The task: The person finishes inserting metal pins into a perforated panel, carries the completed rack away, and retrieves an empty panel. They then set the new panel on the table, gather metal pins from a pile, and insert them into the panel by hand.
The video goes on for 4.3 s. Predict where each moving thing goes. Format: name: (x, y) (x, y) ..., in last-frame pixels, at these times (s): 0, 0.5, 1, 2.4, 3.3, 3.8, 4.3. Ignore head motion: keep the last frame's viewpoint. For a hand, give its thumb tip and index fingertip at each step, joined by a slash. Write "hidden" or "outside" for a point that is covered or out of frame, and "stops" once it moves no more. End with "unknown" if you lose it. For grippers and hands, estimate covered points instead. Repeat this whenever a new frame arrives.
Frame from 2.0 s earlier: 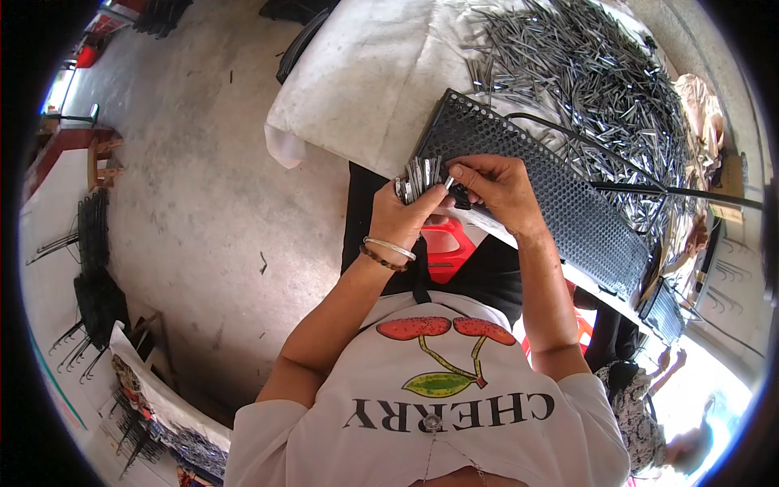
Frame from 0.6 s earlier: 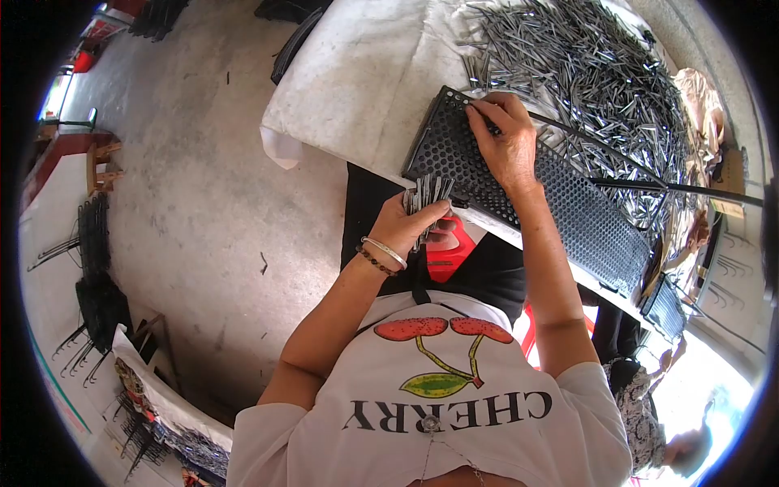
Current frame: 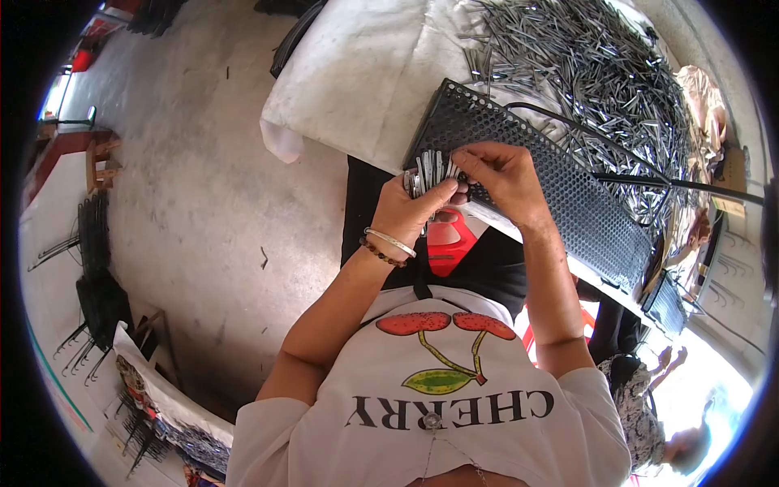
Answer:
bundle of metal pins: (428, 175) (431, 173) (443, 185) (444, 190) (457, 199) (446, 194) (445, 198)
metal pin: (453, 167) (464, 170) (496, 108) (490, 100) hidden hidden hidden
metal pin: hidden hidden hidden hidden (486, 194) (518, 141) (516, 110)
left hand: (451, 182)/(453, 178) (454, 180)/(456, 178) (464, 191)/(464, 195) (466, 199)/(465, 207) (476, 211)/(476, 217) (466, 204)/(464, 210) (463, 205)/(464, 204)
right hand: (460, 158)/(455, 157) (474, 152)/(470, 148) (511, 104)/(511, 96) (494, 113)/(498, 107) (501, 179)/(491, 174) (538, 136)/(535, 129) (524, 116)/(530, 106)

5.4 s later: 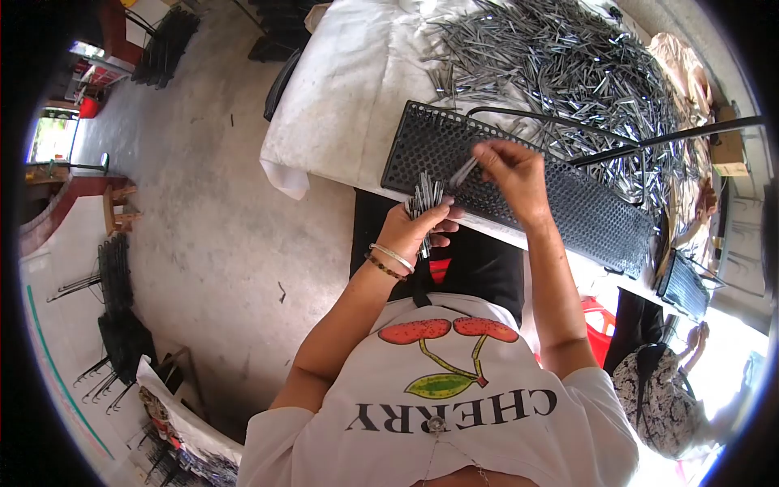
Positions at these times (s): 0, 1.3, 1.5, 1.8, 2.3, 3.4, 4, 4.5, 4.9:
bundle of metal pins: (425, 201) (407, 198) (399, 195) (387, 191) (382, 192) (390, 198) (391, 191) (388, 186) (388, 182)
metal pin: (464, 170) (460, 122) hidden hidden hidden hidden hidden hidden hidden
metal pin: hidden hidden hidden (414, 194) (410, 190) (408, 103) (404, 107) hidden hidden
metal pin: hidden hidden hidden hidden hidden hidden hidden (404, 173) (422, 153)
left hand: (445, 205)/(451, 205) (422, 201)/(431, 200) (417, 200)/(428, 199) (408, 197)/(416, 193) (403, 191)/(406, 188) (407, 203)/(411, 203) (407, 196)/(409, 196) (406, 190)/(411, 189) (406, 184)/(412, 184)
right hand: (478, 150)/(476, 149) (461, 133)/(469, 124) (421, 176)/(423, 172) (420, 177)/(418, 178) (416, 171)/(414, 172) (415, 105)/(417, 96) (406, 115)/(413, 111) (403, 167)/(407, 168) (425, 134)/(427, 133)

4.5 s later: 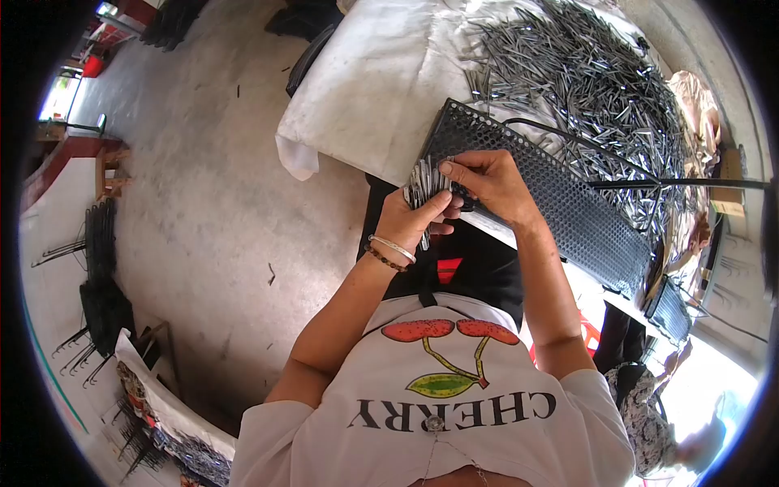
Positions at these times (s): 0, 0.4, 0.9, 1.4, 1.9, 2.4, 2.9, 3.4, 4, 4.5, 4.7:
metal pin: (446, 174) (466, 156) (471, 109) (473, 106) (461, 146) (458, 177) (479, 119) (464, 109) stops
left hand: (446, 191)/(447, 191) (446, 185)/(450, 185) (446, 197)/(449, 199) (444, 199)/(449, 201) (436, 186)/(439, 187) (444, 187)/(446, 187) (450, 195)/(453, 198) (445, 199)/(449, 203) (448, 204)/(452, 206) (450, 201)/(455, 202) (449, 199)/(454, 200)
right hand: (448, 168)/(448, 169) (474, 138)/(473, 136) (479, 112)/(484, 102) (481, 112)/(485, 100) (469, 136)/(470, 124) (462, 171)/(460, 158) (489, 117)/(490, 109) (469, 123)/(471, 115) (464, 120)/(468, 115) (471, 119)/(469, 107) (471, 121)/(467, 108)

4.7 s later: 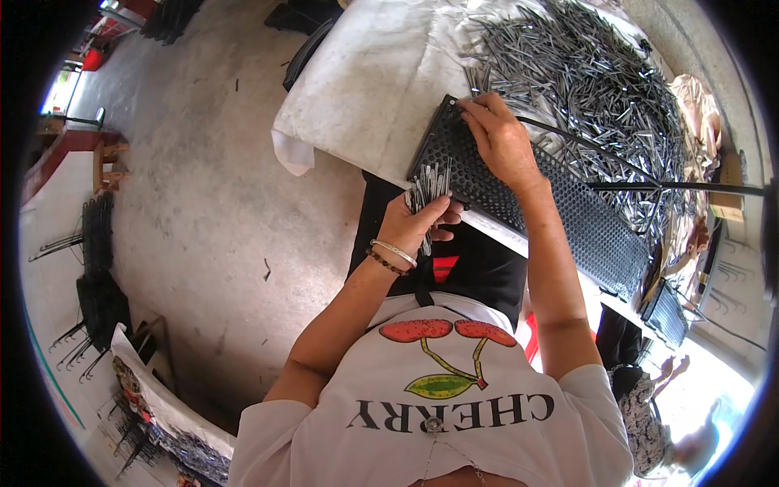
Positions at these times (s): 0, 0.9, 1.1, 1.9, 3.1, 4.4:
bundle of metal pins: (430, 189) (426, 190) (425, 189) (385, 163) (422, 194) (435, 200)
metal pin: hidden hidden hidden hidden (441, 181) (460, 188)
left hand: (445, 197)/(450, 198) (443, 199)/(449, 200) (441, 200)/(447, 201) (406, 167)/(407, 168) (444, 203)/(447, 202) (450, 206)/(454, 207)
right hand: (470, 118)/(466, 105) (468, 117)/(460, 105) (469, 117)/(462, 105) (497, 109)/(498, 103) (446, 174)/(441, 170) (469, 168)/(471, 162)

